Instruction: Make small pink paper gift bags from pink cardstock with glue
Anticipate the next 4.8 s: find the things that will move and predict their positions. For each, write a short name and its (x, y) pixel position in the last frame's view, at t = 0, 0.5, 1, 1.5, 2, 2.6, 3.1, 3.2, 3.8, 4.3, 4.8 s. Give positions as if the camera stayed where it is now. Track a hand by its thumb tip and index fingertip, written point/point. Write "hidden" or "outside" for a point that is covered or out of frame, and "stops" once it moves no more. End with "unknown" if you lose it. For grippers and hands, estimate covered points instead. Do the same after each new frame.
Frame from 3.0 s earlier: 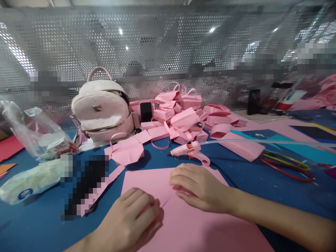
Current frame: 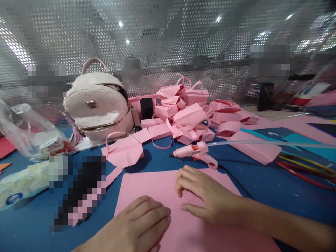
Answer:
short pink paper strip: (176, 203) (176, 204) (175, 204) (175, 204) (175, 204) (175, 205) (175, 205) (175, 205) (173, 208) stops
left hand: (160, 237)/(174, 218) (160, 236)/(175, 219) (162, 235)/(175, 219) (162, 233)/(174, 219) (164, 235)/(175, 219) (164, 235)/(175, 220) (163, 235)/(175, 219) (163, 235)/(175, 219) (162, 238)/(176, 224) stops
right hand: (185, 208)/(183, 199) (184, 205)/(183, 199) (183, 202)/(180, 205) (184, 203)/(181, 204) (183, 195)/(178, 204) (183, 196)/(176, 205) (193, 200)/(181, 209) (195, 201)/(182, 209) (182, 210)/(179, 222) (183, 205)/(177, 216) (182, 204)/(177, 216)

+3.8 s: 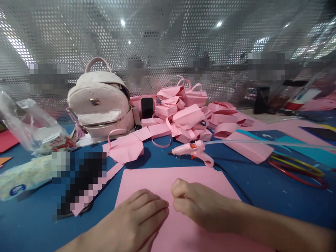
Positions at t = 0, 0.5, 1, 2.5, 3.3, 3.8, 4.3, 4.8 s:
pink hot glue gun: (193, 148) (193, 148) (193, 148) (195, 152) (174, 200) (174, 203) (175, 199) (176, 198)
short pink paper strip: (171, 200) (171, 201) (171, 200) (169, 208) (158, 218) (161, 214) stops
left hand: (160, 225)/(173, 214) (160, 227)/(174, 215) (159, 225)/(175, 215) (143, 232)/(148, 239) (142, 235)/(151, 225) (138, 234)/(149, 224) stops
right hand: (179, 203)/(177, 213) (180, 197)/(175, 207) (179, 197)/(174, 207) (193, 166)/(189, 159) (177, 216)/(183, 209) (175, 217)/(193, 216) (177, 210)/(196, 215) (178, 210)/(201, 217)

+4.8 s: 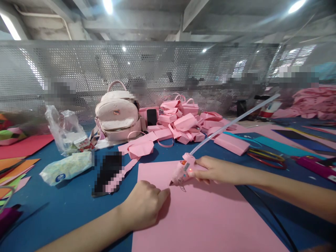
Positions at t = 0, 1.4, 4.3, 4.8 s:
pink hot glue gun: (184, 166) (195, 163) (222, 146) (223, 141)
short pink paper strip: (173, 188) (174, 188) (179, 180) (182, 179)
left hand: (159, 201)/(165, 197) (157, 202)/(164, 198) (166, 181)/(165, 186) (170, 181)/(173, 183)
right hand: (186, 173)/(200, 181) (197, 167)/(210, 175) (217, 148)/(222, 162) (218, 146)/(219, 157)

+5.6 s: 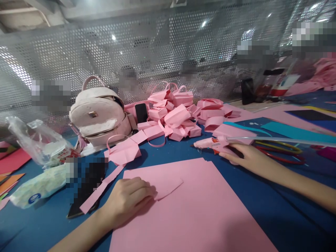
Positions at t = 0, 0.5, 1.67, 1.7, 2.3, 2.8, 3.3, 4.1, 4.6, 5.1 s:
short pink paper strip: (166, 190) (164, 191) (160, 190) (160, 190) (172, 189) (174, 197) (151, 217) outside (145, 196) (149, 188)
small pink paper bag with flap and handle: (124, 152) (124, 152) (124, 152) (124, 152) (124, 152) (130, 154) (145, 171) (141, 168) (143, 176) (148, 174)
left hand: (151, 193)/(155, 193) (148, 192)/(151, 194) (145, 191)/(146, 195) (145, 191)/(147, 195) (123, 159)/(124, 140) (126, 143)/(127, 141) (146, 156)/(145, 153) (147, 161)/(147, 153) (145, 156)/(145, 150) (145, 156)/(145, 150)
right hand: (219, 151)/(219, 147) (261, 205)/(264, 209) (174, 182)/(179, 187) (174, 181)/(179, 187) (184, 185)/(190, 190) (184, 189)/(192, 196) (154, 215)/(156, 219) (134, 221)/(136, 222) (153, 186)/(153, 187) (164, 173)/(162, 176)

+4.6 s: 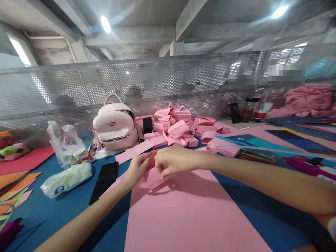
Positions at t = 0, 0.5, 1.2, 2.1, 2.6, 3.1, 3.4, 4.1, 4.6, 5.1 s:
short pink paper strip: (158, 183) (160, 179) (162, 179) (161, 176) (163, 166) (166, 167) (168, 167) (169, 177) (170, 178) (166, 169)
small pink paper bag with flap and handle: (153, 174) (156, 172) (159, 172) (159, 171) (162, 164) (165, 161) (165, 160) (167, 165) (167, 165) (165, 161)
left hand: (155, 157)/(154, 153) (155, 157)/(154, 153) (154, 157)/(153, 154) (151, 157)/(150, 155) (151, 158)/(151, 166) (152, 162)/(152, 164) (156, 162)/(158, 162) (156, 163)/(154, 158) (157, 162)/(155, 165) (150, 161)/(150, 160)
right hand: (164, 176)/(164, 177) (171, 168)/(169, 171) (175, 166)/(172, 169) (169, 164)/(169, 163) (179, 181)/(168, 175) (180, 182)/(169, 173) (180, 183)/(167, 172) (177, 193)/(167, 181) (178, 190)/(169, 184) (177, 187)/(165, 173)

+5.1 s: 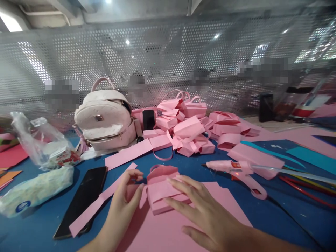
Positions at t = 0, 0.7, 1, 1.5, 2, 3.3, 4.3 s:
short pink paper strip: (166, 194) (166, 205) (164, 201) (162, 191) (163, 192) (162, 198) (167, 192)
small pink paper bag with flap and handle: (164, 190) (165, 206) (162, 195) (159, 186) (160, 188) (161, 190) (163, 190)
left hand: (143, 180)/(143, 176) (155, 193)/(155, 202) (152, 185)/(147, 201) (146, 180)/(144, 194) (150, 185)/(148, 195) (152, 189)/(151, 196) (150, 187)/(148, 196)
right hand: (182, 229)/(164, 200) (181, 222)/(172, 209) (183, 224)/(171, 204) (182, 208)/(171, 179) (181, 220)/(166, 193) (176, 234)/(160, 207) (186, 235)/(192, 240)

